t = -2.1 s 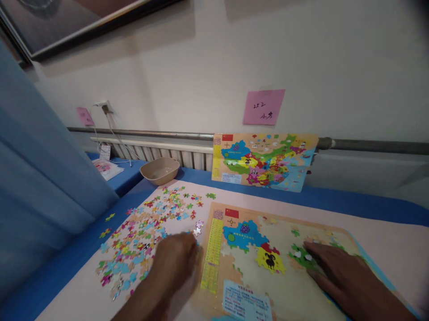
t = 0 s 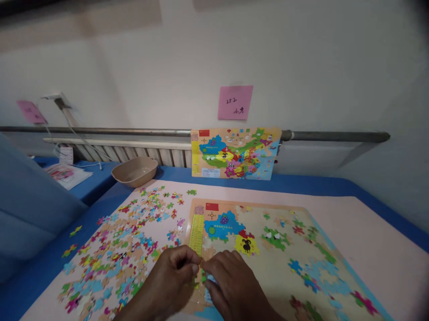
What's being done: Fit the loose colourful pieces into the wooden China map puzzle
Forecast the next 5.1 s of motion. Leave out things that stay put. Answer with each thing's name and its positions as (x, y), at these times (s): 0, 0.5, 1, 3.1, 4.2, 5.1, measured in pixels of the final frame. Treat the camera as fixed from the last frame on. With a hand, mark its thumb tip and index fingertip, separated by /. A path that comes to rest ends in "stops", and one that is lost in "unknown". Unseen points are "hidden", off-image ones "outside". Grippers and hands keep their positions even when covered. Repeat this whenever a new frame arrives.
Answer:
green and tan puzzle piece: (201, 266) (207, 266) (208, 265) (213, 253) hidden hidden
left hand: (196, 268)/(198, 267) (194, 268)/(196, 277) (197, 268)/(199, 280) (200, 257)/(202, 264) (211, 242)/(210, 254) (212, 242)/(215, 245)
right hand: (209, 280)/(203, 273) (214, 267)/(209, 267) (215, 267)/(210, 267) (213, 280)/(208, 284) (236, 239)/(235, 246) (238, 239)/(238, 246)

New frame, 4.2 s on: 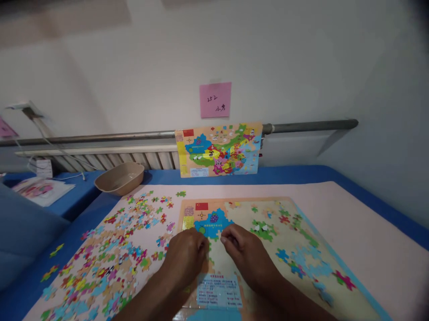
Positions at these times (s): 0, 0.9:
left hand: (200, 244)/(200, 255) (202, 242)/(205, 245)

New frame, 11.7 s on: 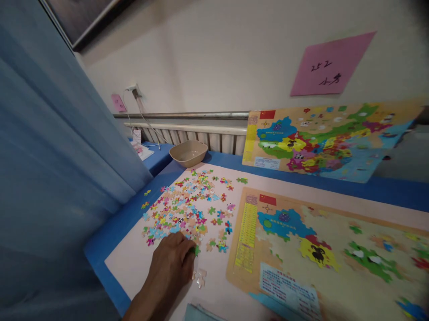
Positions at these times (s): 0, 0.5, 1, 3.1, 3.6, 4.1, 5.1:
bright green puzzle piece: (196, 251) (199, 253) hidden (405, 297) (403, 297) (382, 293) (379, 292)
left hand: (187, 250)/(194, 251) (198, 253)/(196, 261) unknown

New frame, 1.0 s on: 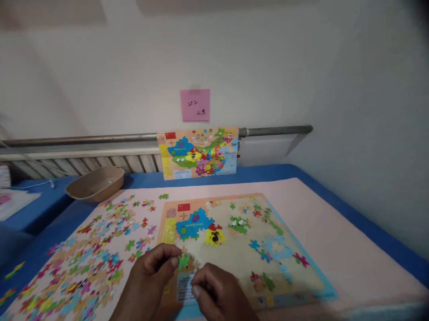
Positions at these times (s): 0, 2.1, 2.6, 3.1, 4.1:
right hand: (193, 292)/(192, 295) (241, 245)/(238, 246) (240, 245)/(235, 241) (236, 250)/(232, 245) (239, 245)/(237, 243)

